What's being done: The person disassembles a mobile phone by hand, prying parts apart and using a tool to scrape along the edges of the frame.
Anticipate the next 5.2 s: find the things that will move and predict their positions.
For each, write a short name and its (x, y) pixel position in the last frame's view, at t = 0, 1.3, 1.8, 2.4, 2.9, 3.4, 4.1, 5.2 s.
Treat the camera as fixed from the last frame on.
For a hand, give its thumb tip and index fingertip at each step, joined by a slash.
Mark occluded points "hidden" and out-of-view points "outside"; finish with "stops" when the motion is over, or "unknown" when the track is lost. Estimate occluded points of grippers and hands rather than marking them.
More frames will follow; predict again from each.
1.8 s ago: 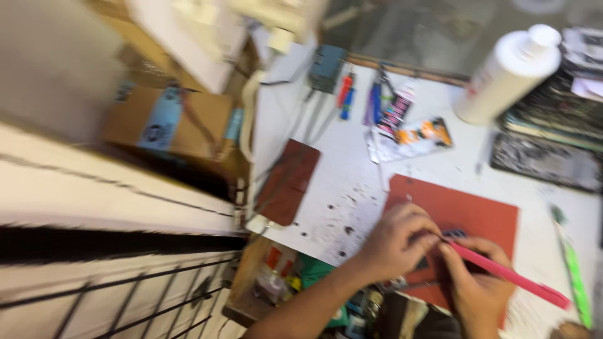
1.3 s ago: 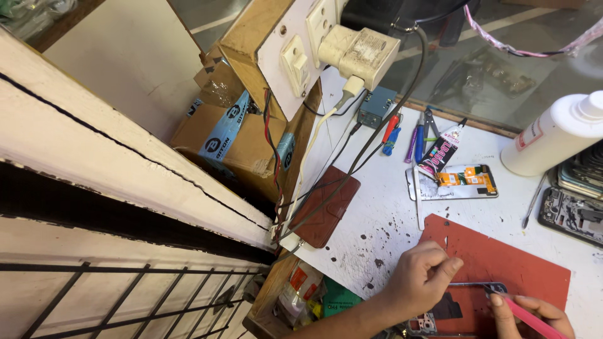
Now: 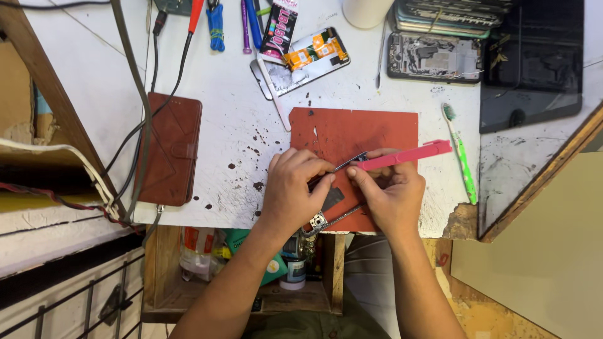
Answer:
pink utility knife: (400, 157) (386, 189) (384, 188) (385, 191) (385, 189) (387, 183) (384, 182) (388, 189)
right hand: (355, 169)/(369, 155) (342, 172)/(352, 174) (338, 176)/(353, 175) (341, 173)/(353, 175) (343, 170)/(355, 174) (342, 174)/(366, 154) (340, 174)/(360, 162) (342, 173)/(356, 173)

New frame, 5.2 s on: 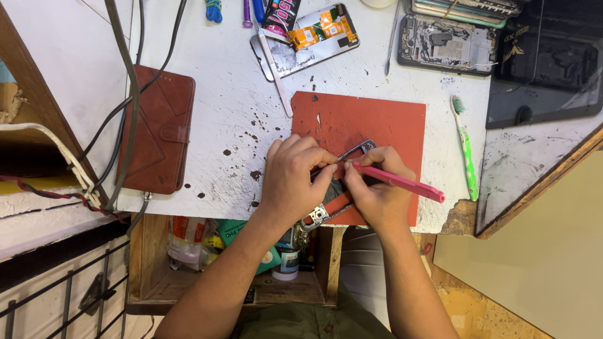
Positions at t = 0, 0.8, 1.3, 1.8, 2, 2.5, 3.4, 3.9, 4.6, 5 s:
pink utility knife: (398, 182) (395, 178) (391, 171) (398, 176) (395, 175) (393, 173) (396, 176) (434, 189) (420, 185) (401, 174)
left hand: (333, 166)/(331, 168) (333, 166)/(330, 168) (333, 166)/(330, 167) (333, 167)/(331, 169) (333, 168)/(331, 168) (333, 167)/(331, 167) (332, 166)/(330, 168) (332, 172)/(330, 171) (333, 158)/(313, 163) (334, 172)/(331, 166)
right hand: (349, 163)/(364, 164) (351, 157)/(364, 160) (347, 161)/(375, 145) (350, 161)/(365, 161) (353, 156)/(365, 159) (349, 157)/(363, 157) (354, 157)/(366, 160) (376, 162)/(398, 164) (364, 173)/(385, 161) (350, 168)/(376, 149)

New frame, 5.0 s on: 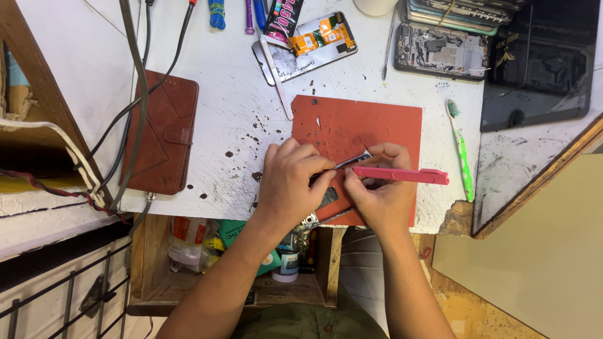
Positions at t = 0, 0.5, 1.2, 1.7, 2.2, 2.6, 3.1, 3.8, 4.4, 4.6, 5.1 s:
pink utility knife: (399, 175) (399, 177) (397, 188) (396, 188) (396, 185) (397, 181) (402, 179) (397, 186) stops
right hand: (349, 170)/(374, 151) (354, 163)/(367, 163) (350, 165)/(364, 170) (350, 166)/(363, 170) (350, 165)/(364, 170) stops

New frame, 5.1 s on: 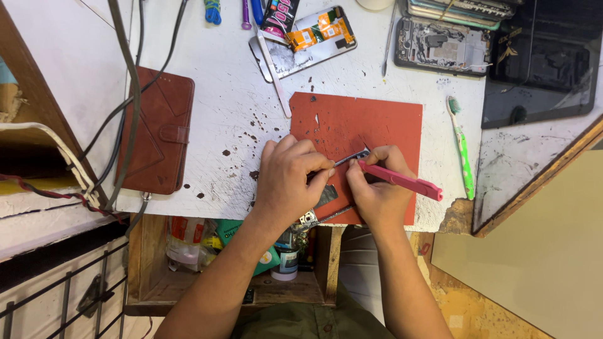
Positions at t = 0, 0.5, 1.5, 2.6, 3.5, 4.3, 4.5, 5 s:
pink utility knife: (399, 180) (399, 180) (400, 181) (401, 180) (437, 180) (423, 181) (422, 181) (428, 180)
phone mid-frame: (334, 190) (332, 190) (333, 190) (332, 191) (336, 192) (349, 191) (349, 192) (341, 194)
left hand: (331, 171)/(327, 172) (331, 170)/(327, 170) (331, 171)/(327, 172) (331, 171)/(326, 174) (335, 172)/(329, 168) (345, 168)/(346, 167) (355, 162)/(349, 162) (346, 174)/(343, 156)
right hand: (355, 160)/(368, 166) (351, 162)/(365, 167) (353, 161)/(368, 165) (353, 162)/(367, 167) (385, 158)/(396, 154) (374, 162)/(383, 156) (371, 162)/(382, 156) (373, 169)/(393, 159)

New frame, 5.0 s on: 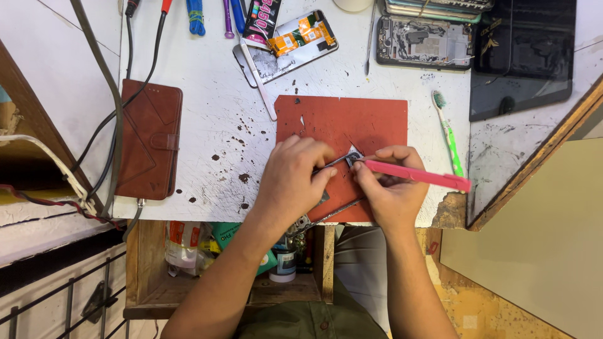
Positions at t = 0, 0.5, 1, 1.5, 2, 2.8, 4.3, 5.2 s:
pink utility knife: (415, 174) (397, 168) (393, 174) (393, 176) (392, 178) (389, 180) (423, 167) (425, 166)
left hand: (334, 172)/(330, 154) (331, 168)/(327, 168) (330, 167)/(326, 167) (330, 167)/(326, 167) (331, 168)/(326, 168) (329, 168)/(326, 168) (177, 131)/(125, 109) (138, 120)/(132, 118)
right hand: (361, 166)/(380, 155) (345, 166)/(366, 154) (345, 166)/(362, 161) (347, 162)/(361, 164) (344, 165)/(357, 165) (343, 165)/(356, 167) (364, 151)/(385, 151) (366, 150)/(388, 150)

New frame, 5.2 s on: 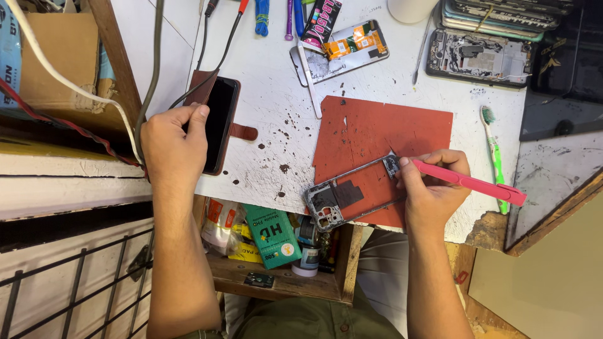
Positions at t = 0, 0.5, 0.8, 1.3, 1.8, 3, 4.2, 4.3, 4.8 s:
pink utility knife: (466, 182) (467, 182) (468, 183) (468, 183) (467, 182) (435, 188) (431, 195) stops
left hand: (205, 106)/(199, 105) (208, 107)/(202, 108) (207, 107)/(203, 108) (235, 122)/(214, 111) (223, 119)/(209, 108) (371, 167)/(366, 167) stops
right hand: (405, 159)/(428, 161) (405, 160)/(429, 162) (405, 161)/(428, 163) (407, 161)/(430, 164) (415, 165)/(426, 160) (386, 170)/(399, 171) stops

